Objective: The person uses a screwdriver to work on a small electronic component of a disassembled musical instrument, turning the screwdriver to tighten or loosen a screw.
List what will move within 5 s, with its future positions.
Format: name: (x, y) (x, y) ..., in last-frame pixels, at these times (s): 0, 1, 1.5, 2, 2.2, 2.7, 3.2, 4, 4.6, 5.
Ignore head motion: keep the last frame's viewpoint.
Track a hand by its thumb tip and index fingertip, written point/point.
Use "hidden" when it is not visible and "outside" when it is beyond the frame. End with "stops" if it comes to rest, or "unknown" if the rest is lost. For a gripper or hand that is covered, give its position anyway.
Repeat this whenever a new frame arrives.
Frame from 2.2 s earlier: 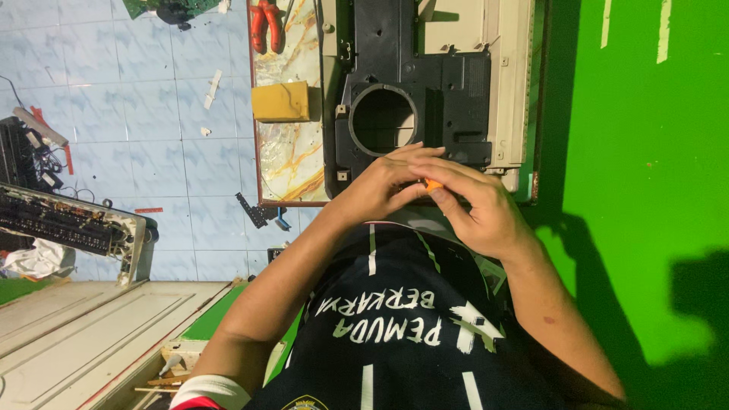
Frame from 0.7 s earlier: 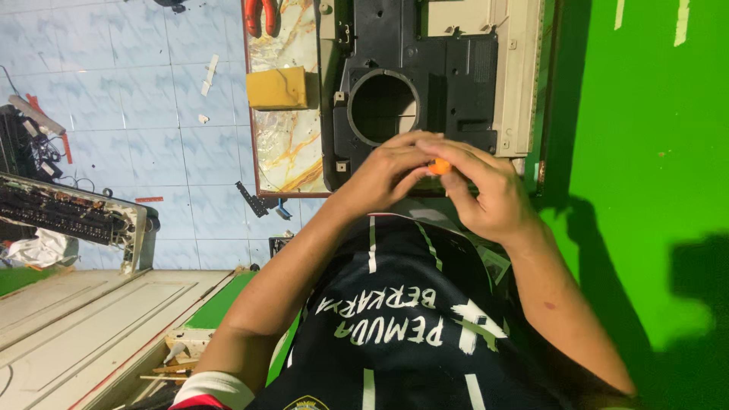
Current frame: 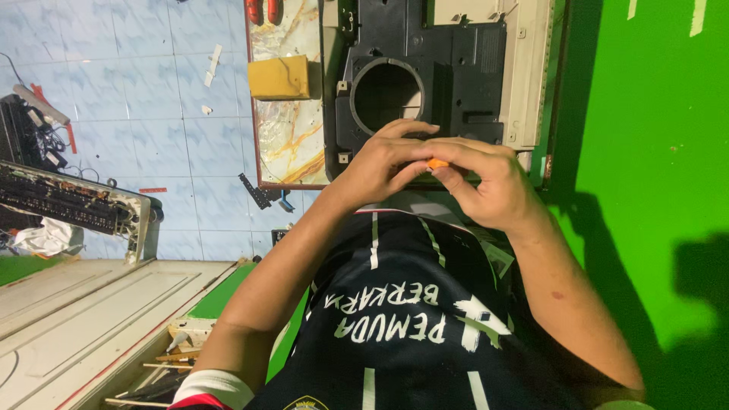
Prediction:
orange and black screwdriver: (436, 164) (432, 160) (433, 167) (437, 170) (428, 167) (426, 166) (433, 168) (434, 165) (425, 188) (427, 181)
left hand: (426, 170)/(436, 152) (423, 165)/(429, 148) (424, 170)/(436, 153) (431, 179)/(446, 153) (426, 181)/(436, 135) (423, 173)/(429, 156) (426, 176)/(442, 155) (425, 173)/(437, 160) (420, 184)/(443, 166) (422, 174)/(431, 159)
right hand: (432, 167)/(423, 148) (424, 159)/(425, 137) (424, 167)/(431, 149) (425, 171)/(441, 155) (415, 169)/(432, 153) (431, 174)/(416, 152) (422, 171)/(436, 156) (422, 171)/(426, 152) (410, 182)/(421, 163) (437, 171)/(421, 162)

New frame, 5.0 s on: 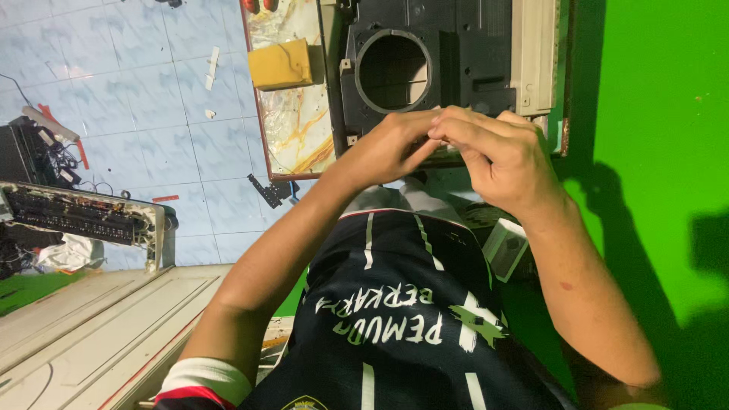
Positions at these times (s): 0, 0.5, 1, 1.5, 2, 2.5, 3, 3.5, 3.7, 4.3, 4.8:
orange and black screwdriver: (446, 151) (447, 141) (448, 144) (458, 141) (461, 135) (447, 143) (443, 138) (393, 93) (386, 115) (360, 126) (338, 144)
left hand: (439, 146)/(447, 130) (448, 147)/(455, 129) (445, 148)/(452, 136) (447, 149)/(460, 135) (449, 147)/(459, 133) (436, 149)/(446, 134) (434, 152)/(446, 136) (396, 111)/(382, 120) (387, 129)/(375, 133) (367, 138)/(359, 131) (352, 157)/(351, 150)
right hand: (456, 138)/(440, 129) (460, 136)/(449, 125) (451, 150)/(440, 129) (452, 144)/(459, 128) (451, 142)/(444, 119) (431, 145)/(439, 127) (427, 141)/(434, 124) (472, 130)/(475, 130) (462, 139)/(465, 133) (449, 149)/(451, 132) (454, 139)/(457, 136)

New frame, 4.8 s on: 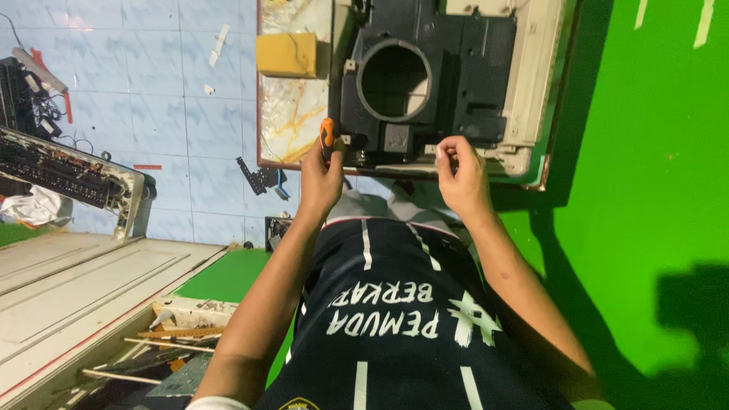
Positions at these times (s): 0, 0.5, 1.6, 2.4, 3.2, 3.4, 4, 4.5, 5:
orange and black screwdriver: (327, 137) (293, 129) (63, 208) outside outside outside outside outside outside
left hand: (338, 152)/(339, 145) (305, 142)/(308, 142) (76, 202)/(89, 208) outside outside outside outside outside outside
right hand: (439, 151)/(442, 149) (388, 139)/(387, 143) (109, 132)/(118, 131) outside/(3, 45) outside outside outside outside outside

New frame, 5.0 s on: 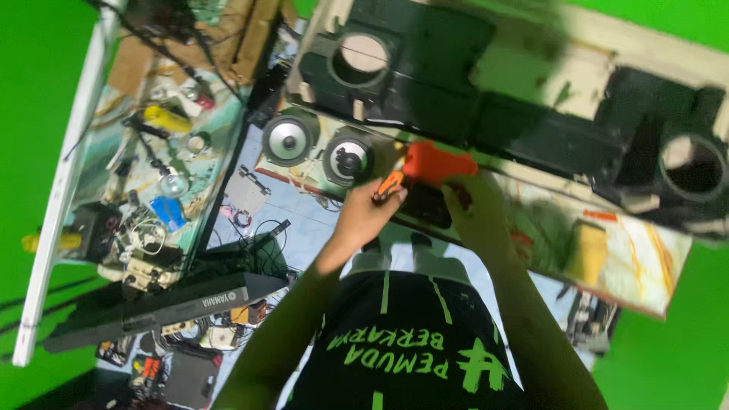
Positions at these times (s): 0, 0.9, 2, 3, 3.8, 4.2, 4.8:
orange and black screwdriver: (387, 188) (415, 199) (411, 198) (422, 212) (538, 282) (629, 365) outside
left hand: (401, 196)/(398, 191) (409, 208)/(405, 198) (422, 212)/(409, 203) (413, 198)/(414, 198) (507, 243)/(506, 252) (603, 326)/(597, 329) outside/(671, 404)
right hand: (446, 190)/(449, 182) (433, 216)/(435, 217) (421, 213)/(422, 210) (429, 217)/(434, 196) (523, 288)/(535, 275) (607, 363)/(612, 358) outside

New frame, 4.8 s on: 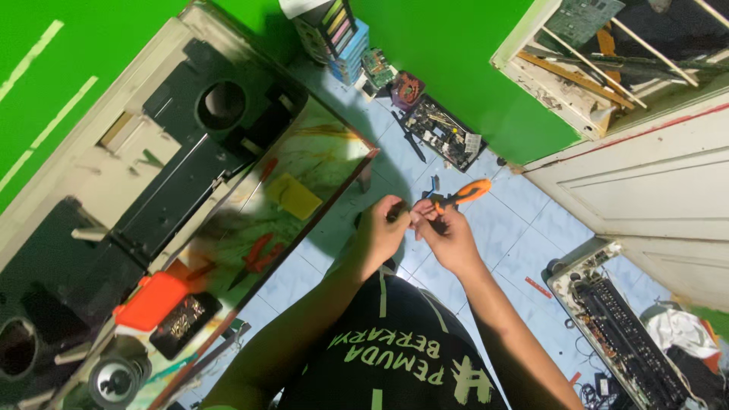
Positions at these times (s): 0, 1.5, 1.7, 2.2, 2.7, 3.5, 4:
orange and black screwdriver: (451, 199) outside outside outside outside outside outside
small metal screw: hidden hidden hidden (362, 20) (300, 0) (237, 41) (223, 49)
left hand: (408, 211)/(404, 204) (377, 46)/(382, 57) (385, 45)/(385, 47) (355, 20)/(354, 22) (302, 5)/(299, 4) (244, 40)/(244, 44) (229, 45)/(224, 52)
right hand: (414, 218)/(414, 214) (427, 18)/(413, 23) (430, 2)/(417, 23) outside outside outside/(227, 5) (208, 16)/(210, 20)

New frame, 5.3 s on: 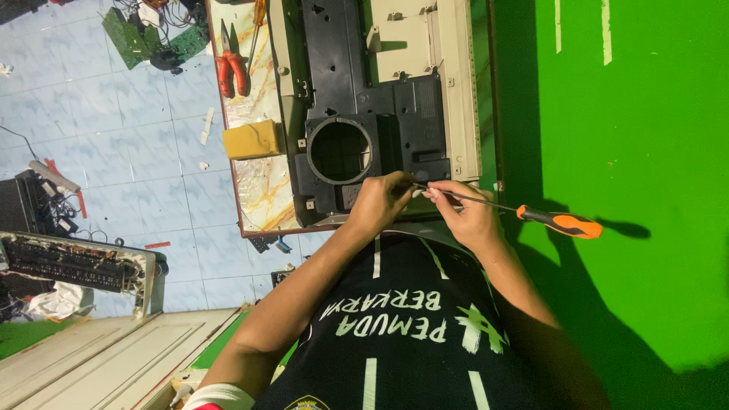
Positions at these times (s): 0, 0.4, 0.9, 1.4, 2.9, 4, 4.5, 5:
orange and black screwdriver: (516, 211) (509, 204) (509, 209) (509, 210) (495, 205) (477, 196) (480, 198) (471, 199)
left hand: (411, 189)/(411, 176) (409, 195)/(410, 176) (404, 200)/(407, 174) (404, 196)/(408, 180) (397, 195)/(400, 181) (370, 184)/(390, 141) (385, 191)/(377, 140) (384, 193)/(383, 144)

